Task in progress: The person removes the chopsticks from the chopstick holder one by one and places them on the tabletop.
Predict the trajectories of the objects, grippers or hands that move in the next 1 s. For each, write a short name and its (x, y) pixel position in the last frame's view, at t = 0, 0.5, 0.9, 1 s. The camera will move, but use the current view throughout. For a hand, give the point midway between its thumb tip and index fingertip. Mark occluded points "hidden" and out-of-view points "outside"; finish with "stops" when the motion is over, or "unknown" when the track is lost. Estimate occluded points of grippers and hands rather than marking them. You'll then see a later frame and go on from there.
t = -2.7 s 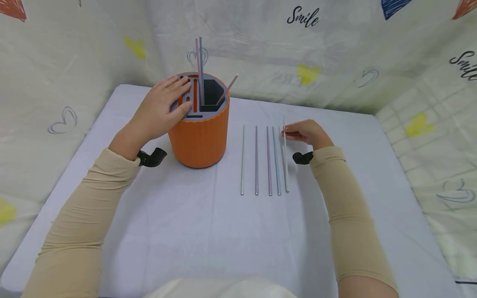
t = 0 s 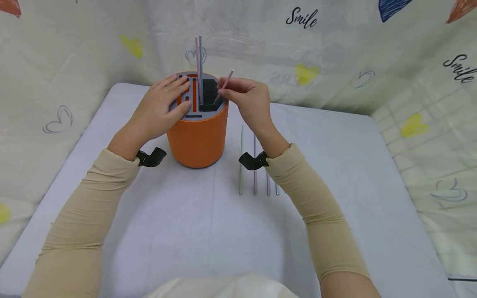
pink chopstick: (223, 87) (218, 77) (245, 51) (251, 49)
right hand: (225, 85) (221, 74) (263, 29) (275, 21)

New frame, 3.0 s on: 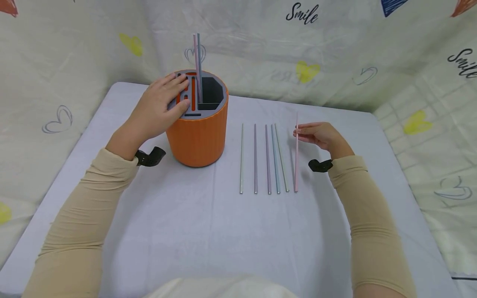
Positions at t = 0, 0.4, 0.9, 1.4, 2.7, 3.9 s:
pink chopstick: (297, 153) (293, 160) (292, 160) (291, 168) stops
right hand: (303, 128) (295, 134) (293, 138) (293, 126) (228, 66) (203, 61)

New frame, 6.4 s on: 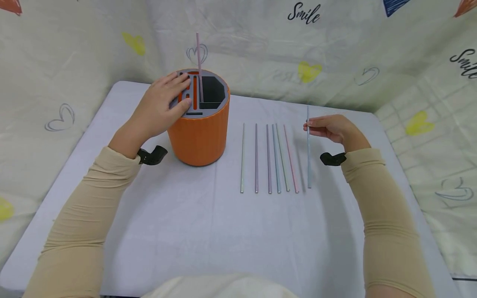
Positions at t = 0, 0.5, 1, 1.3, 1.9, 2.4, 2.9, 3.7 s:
blue chopstick: (309, 147) (303, 154) (299, 158) (299, 158) (302, 176) stops
right hand: (314, 122) (307, 130) (302, 136) (302, 129) (262, 84) (221, 63) (204, 60) unknown

